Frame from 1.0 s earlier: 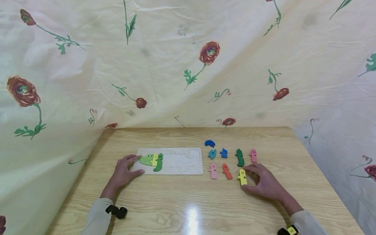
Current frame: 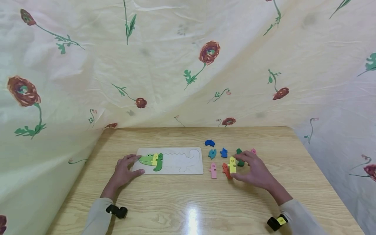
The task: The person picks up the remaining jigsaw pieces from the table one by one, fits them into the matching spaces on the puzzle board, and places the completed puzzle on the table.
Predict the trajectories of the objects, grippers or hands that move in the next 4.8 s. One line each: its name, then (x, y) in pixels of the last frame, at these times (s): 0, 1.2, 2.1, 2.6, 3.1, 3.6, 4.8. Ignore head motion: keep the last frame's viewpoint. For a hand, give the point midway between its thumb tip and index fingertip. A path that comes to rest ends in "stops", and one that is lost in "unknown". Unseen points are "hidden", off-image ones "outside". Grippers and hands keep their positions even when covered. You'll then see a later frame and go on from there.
yellow puzzle piece: (233, 165) (211, 157) (197, 153) (189, 152) (183, 152) (178, 153) (167, 156)
right hand: (237, 166) (217, 158) (202, 153) (194, 153) (188, 152) (183, 154) (172, 157)

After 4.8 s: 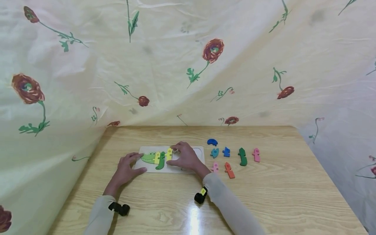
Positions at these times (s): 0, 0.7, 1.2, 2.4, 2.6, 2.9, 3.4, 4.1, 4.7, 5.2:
right hand: (174, 156) (172, 156) (172, 157) (172, 159) (172, 159) (173, 157) (179, 152) (203, 148) (221, 151) (233, 155)

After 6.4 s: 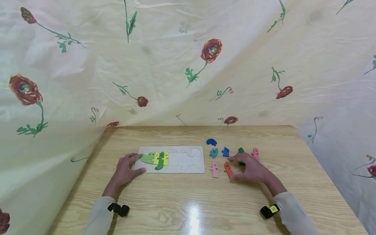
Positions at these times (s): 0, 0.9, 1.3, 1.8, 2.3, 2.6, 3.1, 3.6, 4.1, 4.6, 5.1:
orange puzzle piece: (229, 170) (229, 170) (229, 170) (229, 169) (227, 166) (225, 162) (218, 157) (211, 154) (202, 150) (193, 150) (186, 151)
right hand: (235, 169) (233, 171) (233, 171) (233, 170) (231, 166) (229, 163) (222, 158) (216, 155) (207, 150) (198, 151) (191, 152)

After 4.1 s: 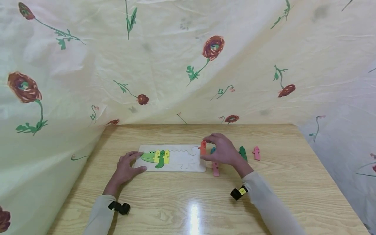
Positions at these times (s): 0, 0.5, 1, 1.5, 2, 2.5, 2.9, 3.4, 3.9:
orange puzzle piece: (203, 149) (194, 149) (187, 150) (181, 151) (176, 153) (173, 155) stops
right hand: (208, 149) (199, 150) (192, 151) (186, 151) (180, 153) (177, 156) stops

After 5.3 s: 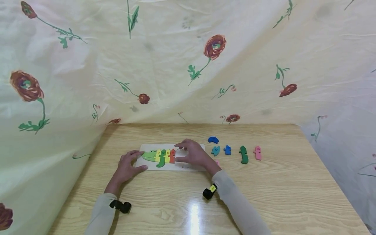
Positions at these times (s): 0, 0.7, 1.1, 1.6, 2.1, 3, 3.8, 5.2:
right hand: (181, 153) (201, 148) (214, 151) (222, 155) (225, 161) (223, 167) stops

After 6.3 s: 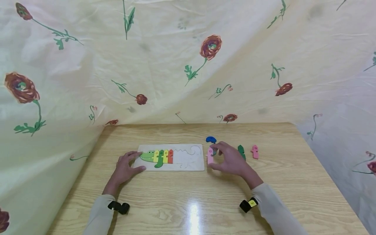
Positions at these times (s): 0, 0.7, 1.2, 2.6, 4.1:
light pink puzzle piece: (210, 156) (201, 153) (192, 151) (179, 153) (175, 155)
right hand: (215, 156) (206, 154) (197, 152) (183, 154) (180, 156)

